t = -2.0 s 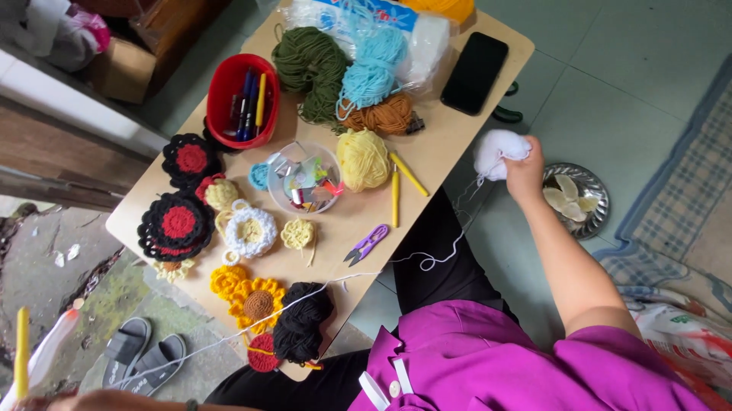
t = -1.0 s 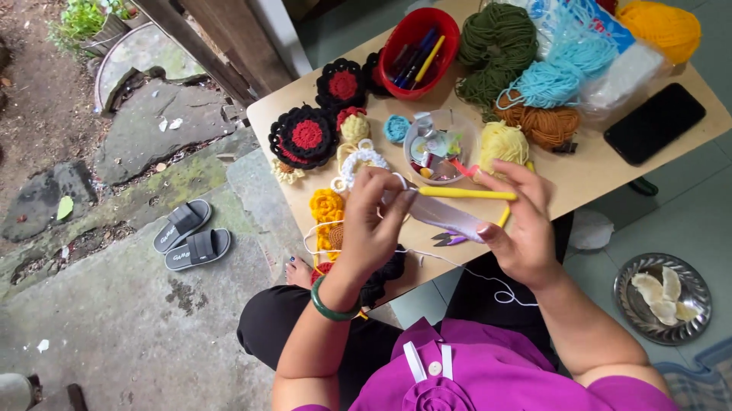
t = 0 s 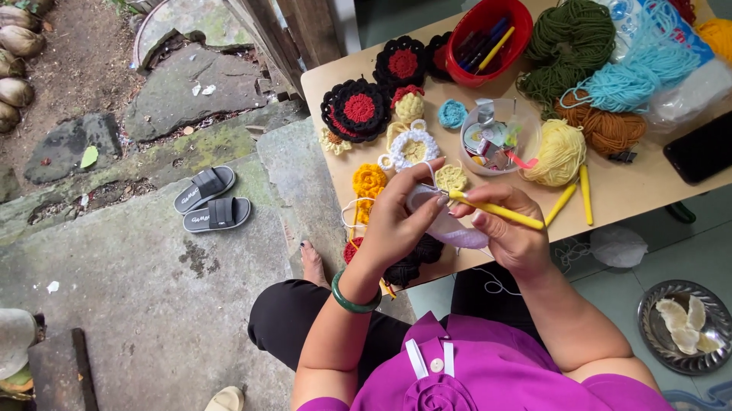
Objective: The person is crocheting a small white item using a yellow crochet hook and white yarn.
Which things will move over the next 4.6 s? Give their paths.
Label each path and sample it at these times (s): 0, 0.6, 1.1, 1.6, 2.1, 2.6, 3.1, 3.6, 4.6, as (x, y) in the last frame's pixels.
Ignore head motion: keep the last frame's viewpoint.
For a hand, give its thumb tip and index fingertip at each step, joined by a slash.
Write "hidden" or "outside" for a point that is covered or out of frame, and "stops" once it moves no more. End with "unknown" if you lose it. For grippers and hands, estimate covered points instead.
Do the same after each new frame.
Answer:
yellow crochet hook: (496, 211) (463, 236) (484, 235) (504, 227) (516, 223) (519, 213) (493, 232) (498, 216) (526, 234)
white crochet piece: (451, 225) (419, 208) (427, 220) (437, 217) (455, 242) (461, 231) (440, 221) (441, 225) (448, 249)
left hand: (445, 198)/(440, 159) (431, 194)/(419, 163) (418, 205)/(408, 160) (444, 222)/(405, 147) (401, 217)/(389, 217) (420, 218)/(430, 216) (438, 217)/(436, 181) (434, 218)/(431, 180) (428, 227)/(438, 201)
right hand: (477, 213)/(471, 196) (431, 219)/(442, 206) (439, 223)/(435, 207) (461, 225)/(453, 216) (476, 234)/(461, 225) (483, 219)/(471, 210) (452, 233)/(449, 214) (459, 216)/(458, 205) (477, 242)/(482, 238)

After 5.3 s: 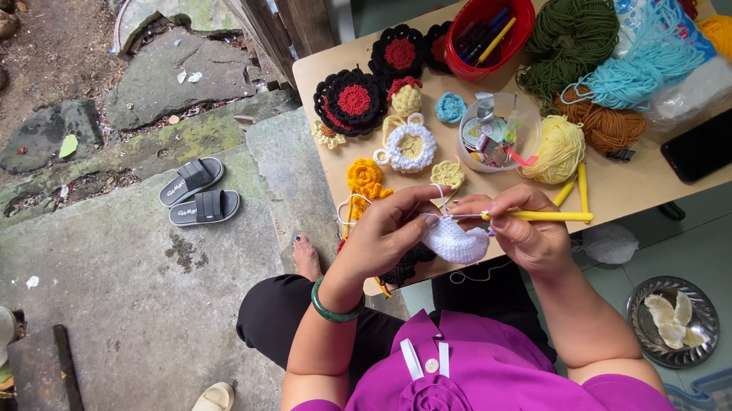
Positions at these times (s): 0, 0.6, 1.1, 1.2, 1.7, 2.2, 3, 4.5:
yellow crochet hook: (533, 216) (529, 257) (508, 280) (505, 277) (535, 272) (546, 256) (542, 268) (549, 245)
white crochet piece: (455, 240) (450, 232) (471, 210) (473, 210) (468, 234) (468, 235) (468, 237) (486, 246)
left hand: (433, 222)/(444, 192) (433, 215)/(443, 186) (450, 215)/(445, 178) (454, 214)/(444, 177) (454, 230)/(455, 193) (455, 219)/(458, 186) (474, 239)/(462, 186) (479, 236)/(466, 174)
right hand: (499, 222)/(492, 217) (475, 247)/(470, 242) (470, 250)/(462, 241) (470, 245)/(462, 238) (494, 257)/(484, 254) (505, 251)/(496, 247) (500, 256)/(497, 255) (516, 242)/(503, 239)

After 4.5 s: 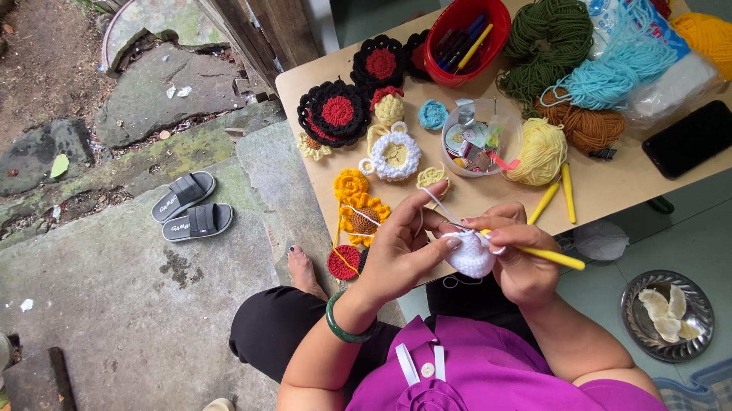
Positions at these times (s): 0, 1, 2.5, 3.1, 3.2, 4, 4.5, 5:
yellow crochet hook: (530, 249) (546, 266) (458, 265) (486, 269) (487, 269) (512, 268) (534, 274) (500, 287)
white crochet piece: (469, 252) (455, 253) (451, 222) (453, 229) (457, 228) (468, 226) (451, 229) (454, 240)
left hand: (461, 242)/(446, 181) (447, 241)/(438, 182) (429, 206)/(413, 169) (451, 221)/(427, 174) (451, 220)/(426, 173) (458, 238)/(435, 175) (444, 232)/(425, 169) (461, 244)/(435, 182)
right hand: (497, 247)/(485, 244) (502, 266)/(491, 259) (623, 185)/(680, 151) (454, 262)/(467, 241) (457, 262)/(469, 243) (477, 251)/(475, 252) (490, 264)/(490, 258) (472, 264)/(471, 261)

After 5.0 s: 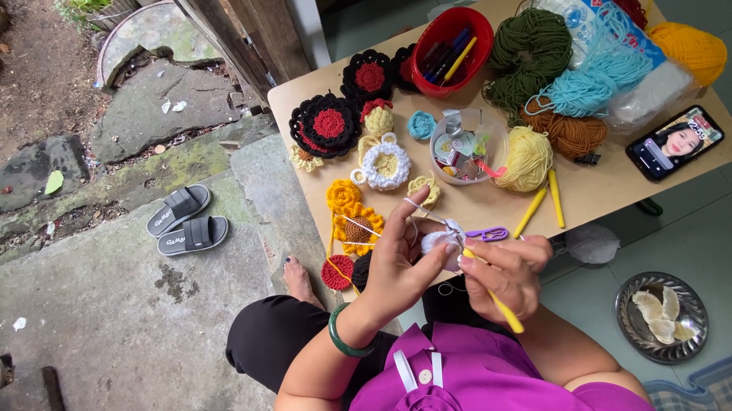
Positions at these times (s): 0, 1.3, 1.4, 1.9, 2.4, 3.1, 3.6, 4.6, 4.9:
yellow crochet hook: (492, 291) (508, 273) (514, 267) (531, 244) (534, 274) (489, 291) (534, 284) (510, 294) (526, 281)
white crochet piece: (445, 245) (457, 273) (458, 269) (452, 268) (438, 260) (453, 230) (450, 245) (453, 271) (453, 256)
left hand: (452, 250)/(425, 190) (455, 259)/(441, 199) (452, 253)/(439, 198) (438, 251)/(432, 199) (430, 243)/(425, 200) (454, 243)/(423, 192) (444, 248)/(425, 184) (459, 272)/(441, 196) (450, 260)/(427, 189)
right hand: (464, 269)/(463, 266) (468, 267)/(468, 258) (475, 262)/(470, 256) (499, 249)/(494, 251) (486, 272)/(480, 268) (464, 277)/(454, 272) (499, 280)/(482, 276) (484, 294)/(473, 288) (496, 285)/(486, 278)

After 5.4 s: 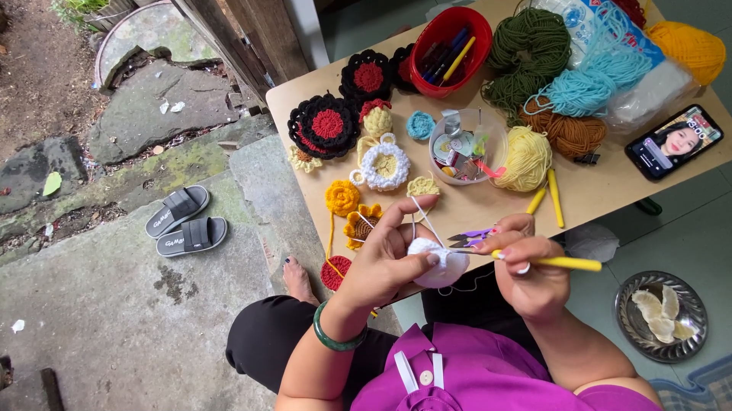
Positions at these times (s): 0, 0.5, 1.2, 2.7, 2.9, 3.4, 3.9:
yellow crochet hook: (542, 260) (511, 268) (534, 249) (534, 289) (545, 264) (506, 308) (535, 284)
white crochet piece: (439, 264) (451, 264) (456, 269) (441, 252) (450, 245) (463, 279) (437, 263)
left hand: (442, 261)/(434, 198) (451, 252)/(430, 198) (441, 253)/(430, 200) (442, 250)/(427, 188) (443, 248)/(425, 188) (466, 271)/(453, 208) (445, 258)/(431, 196)
right hand: (521, 266)/(505, 263) (487, 268)/(472, 264) (508, 256)/(494, 251) (501, 291)/(482, 278) (519, 269)/(495, 265) (475, 290)/(470, 293) (506, 292)/(492, 283)

